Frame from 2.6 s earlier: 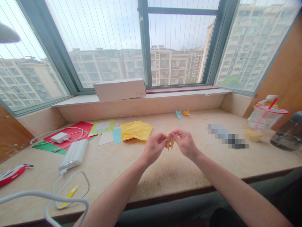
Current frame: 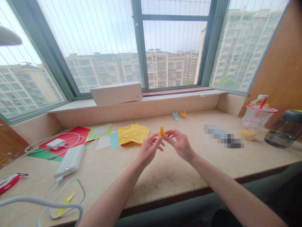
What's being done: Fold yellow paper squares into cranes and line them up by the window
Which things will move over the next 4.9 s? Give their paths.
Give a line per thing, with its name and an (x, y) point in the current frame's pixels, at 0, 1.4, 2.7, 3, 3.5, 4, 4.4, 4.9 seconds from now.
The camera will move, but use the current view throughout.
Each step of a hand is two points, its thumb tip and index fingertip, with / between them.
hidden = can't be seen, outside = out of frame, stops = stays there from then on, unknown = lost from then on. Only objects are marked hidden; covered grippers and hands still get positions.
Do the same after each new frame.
left hand: (164, 138)/(166, 134) (163, 136)/(164, 137) (162, 136)/(165, 136) (161, 135)/(158, 129) (159, 134)/(158, 133) (156, 131)/(156, 134) (158, 133)/(158, 136) (164, 138)/(160, 133)
right hand: (165, 137)/(164, 133) (166, 136)/(165, 134) (165, 137)/(164, 134) (167, 135)/(167, 136) (168, 134)/(169, 134) (175, 128)/(175, 128) (173, 130)/(173, 130) (168, 135)/(167, 131)

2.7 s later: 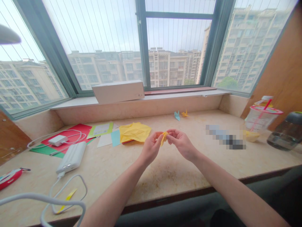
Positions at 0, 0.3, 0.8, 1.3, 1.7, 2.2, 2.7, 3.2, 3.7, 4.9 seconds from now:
yellow paper crane: (164, 136) (163, 135) (165, 134) (166, 129) (166, 131) (166, 135) (164, 133) (165, 137) stops
left hand: (164, 135)/(166, 135) (162, 134)/(159, 128) (161, 133)/(159, 132) (157, 130)/(157, 133) (160, 132)/(160, 135) (166, 137)/(162, 132) (165, 136)/(160, 135) (164, 135)/(165, 139) (164, 135)/(164, 138) (167, 138)/(166, 140)
right hand: (167, 137)/(166, 133) (169, 134)/(169, 135) (170, 133)/(171, 133) (177, 127)/(177, 128) (175, 129)/(175, 129) (170, 134)/(169, 131) (168, 136)/(163, 133) (167, 135)/(166, 134) (171, 132)/(171, 129) (169, 137)/(168, 137)

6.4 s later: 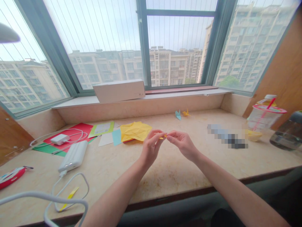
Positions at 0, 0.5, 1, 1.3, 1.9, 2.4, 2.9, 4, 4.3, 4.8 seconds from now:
yellow paper crane: (163, 136) (162, 137) (163, 139) (163, 138) (163, 138) (162, 138) (160, 134) (165, 134) (166, 134) (170, 133)
left hand: (164, 138)/(168, 136) (165, 137)/(166, 141) (165, 137)/(167, 140) (166, 135)/(164, 139) (166, 135)/(165, 138) (170, 141)/(165, 135) (164, 135)/(164, 134) (165, 135)/(162, 134) (164, 134)/(162, 134) (167, 136)/(166, 142)
right hand: (167, 138)/(165, 138) (168, 138)/(168, 141) (168, 137)/(168, 141) (170, 133)/(168, 138) (168, 136)/(168, 139) (166, 139)/(163, 143) (165, 138)/(163, 136) (167, 138)/(167, 136) (171, 134)/(169, 131) (175, 130)/(176, 127)

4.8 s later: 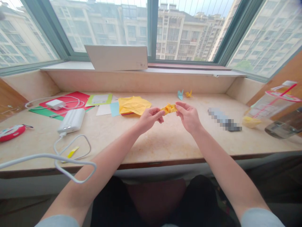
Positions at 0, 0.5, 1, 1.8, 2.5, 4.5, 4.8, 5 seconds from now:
yellow paper crane: (169, 109) (171, 108) (172, 108) (174, 111) (167, 108) (175, 114) stops
left hand: (166, 112)/(164, 117) (166, 111)/(163, 117) (165, 111)/(163, 117) (168, 114)/(165, 120) (169, 113)/(168, 120) (173, 121)/(169, 128) (174, 122)/(170, 129) (172, 119)/(169, 126)
right hand: (175, 106)/(176, 104) (178, 106)/(177, 103) (179, 103)/(176, 105) (177, 107)/(176, 111) (170, 110)/(169, 111) unknown

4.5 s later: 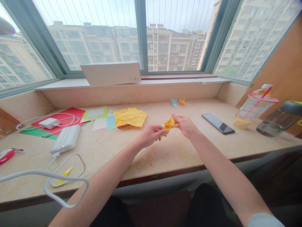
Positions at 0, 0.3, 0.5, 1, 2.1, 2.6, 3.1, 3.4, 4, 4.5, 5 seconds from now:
yellow paper crane: (169, 124) (170, 124) (168, 123) (161, 121) (165, 103) stops
creased yellow paper square: (131, 117) (131, 117) (131, 117) (131, 117) (131, 117) (131, 117) (131, 117) (131, 117) (130, 116) (158, 121) (157, 119)
left hand: (169, 131)/(166, 137) (169, 132)/(166, 138) (167, 128)/(166, 135) (162, 124)/(163, 131) (162, 130)/(157, 136) (162, 131)/(157, 136) (158, 128)/(154, 134) (137, 120)/(140, 120) (127, 123)/(132, 120) (156, 128)/(160, 128) (149, 117)/(149, 117)

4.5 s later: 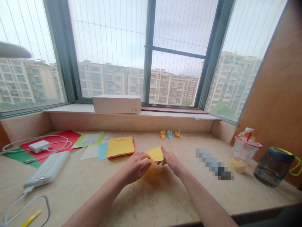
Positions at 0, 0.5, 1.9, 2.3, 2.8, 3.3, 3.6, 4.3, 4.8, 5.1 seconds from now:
creased yellow paper square: (153, 156) (152, 154) (150, 168) (153, 166) (152, 165) (154, 164) (155, 164) (154, 163) (157, 178) (156, 178)
left hand: (150, 165)/(154, 165) (144, 150)/(145, 150) (149, 159)/(149, 156) (149, 154)/(149, 163) (141, 148)/(141, 154) (146, 155)/(146, 155) (146, 154)/(147, 156) (147, 152)/(144, 150) (152, 158)/(150, 160) (151, 158)/(151, 161)
right hand: (159, 150)/(155, 160) (160, 151)/(157, 150) (153, 161)/(150, 159) (154, 156)/(153, 161) (157, 155)/(154, 158) (157, 156)/(154, 159) (158, 154)/(155, 158) (157, 154)/(154, 157) (155, 156)/(153, 158) (154, 157)/(153, 158)

